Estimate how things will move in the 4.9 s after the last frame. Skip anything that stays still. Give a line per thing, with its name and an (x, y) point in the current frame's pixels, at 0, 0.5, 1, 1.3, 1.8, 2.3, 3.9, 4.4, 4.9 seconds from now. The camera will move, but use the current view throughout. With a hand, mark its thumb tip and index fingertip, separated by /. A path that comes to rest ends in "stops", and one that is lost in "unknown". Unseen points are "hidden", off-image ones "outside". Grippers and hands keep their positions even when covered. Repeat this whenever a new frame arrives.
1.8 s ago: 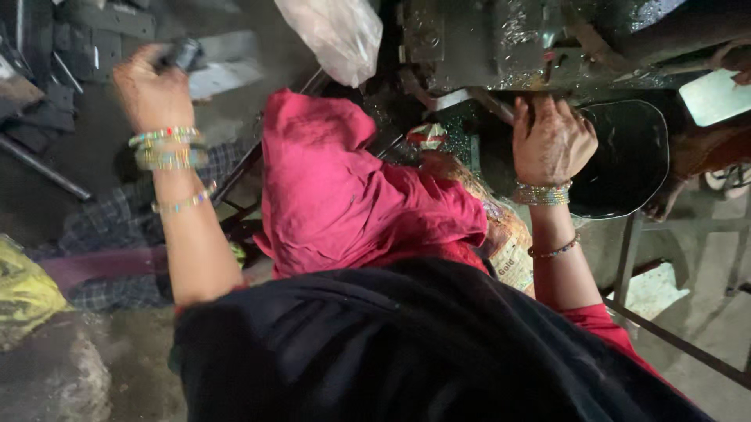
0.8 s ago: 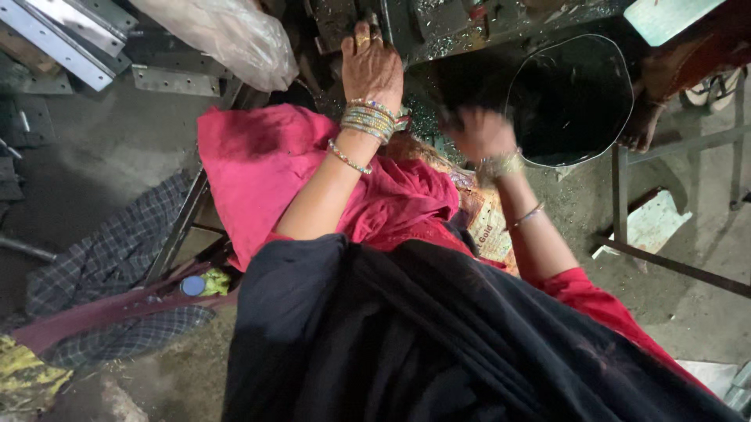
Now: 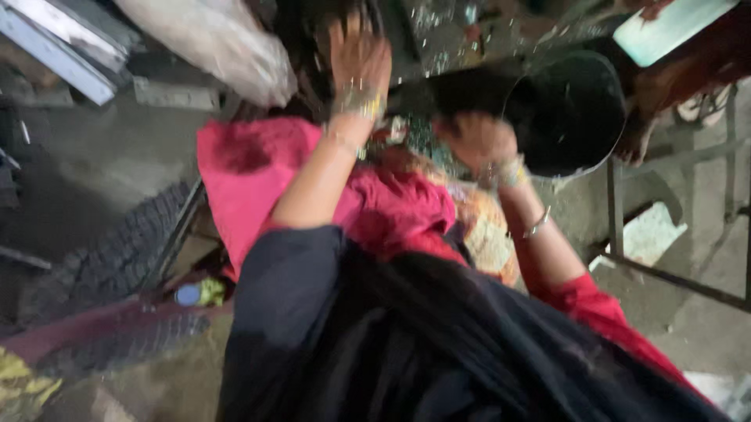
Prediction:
steel hinge with holes: (354, 16) (364, 26) (374, 37) (380, 44) (364, 38) (359, 38) hidden hidden (125, 60)
bent metal lever handle: (434, 120) (437, 114) (439, 108) (440, 118) (437, 115) (427, 133) (426, 126) (433, 88) (434, 88)
right hand: (437, 133)/(462, 139) (444, 141)/(462, 135) (441, 111)/(457, 107) (449, 83)/(462, 84) (445, 89)/(462, 96) (441, 135)/(457, 147) (440, 146)/(451, 159) (453, 69)/(470, 66) (457, 72)/(472, 72)

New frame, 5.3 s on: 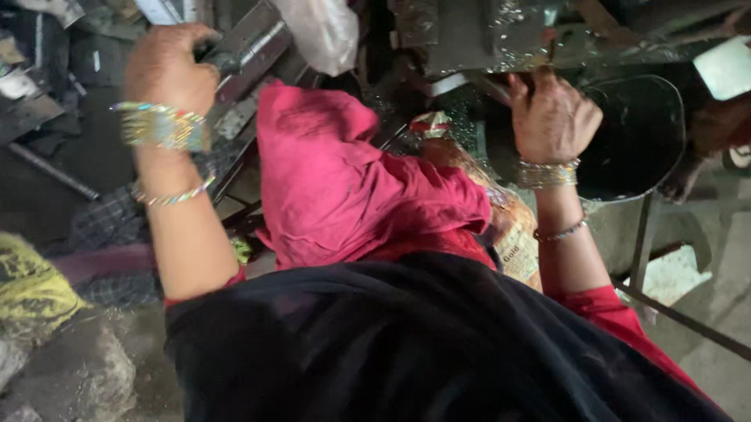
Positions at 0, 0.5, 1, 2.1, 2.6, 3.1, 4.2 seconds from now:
steel hinge with holes: (250, 49) (448, 30) (438, 28) (434, 9) hidden hidden (429, 25)
bent metal lever handle: (495, 90) (495, 100) (481, 136) (484, 127) (482, 118) (495, 126) (488, 109)
left hand: (207, 65)/(213, 39) (447, 73)/(445, 56) (448, 71)/(445, 47) (449, 46)/(442, 45) unknown
right hand: (516, 78)/(539, 81) (489, 114)/(519, 107) (482, 149)/(498, 147) (496, 136)/(508, 145) (494, 136)/(516, 147) (514, 111)/(518, 121) (505, 96)/(526, 121)

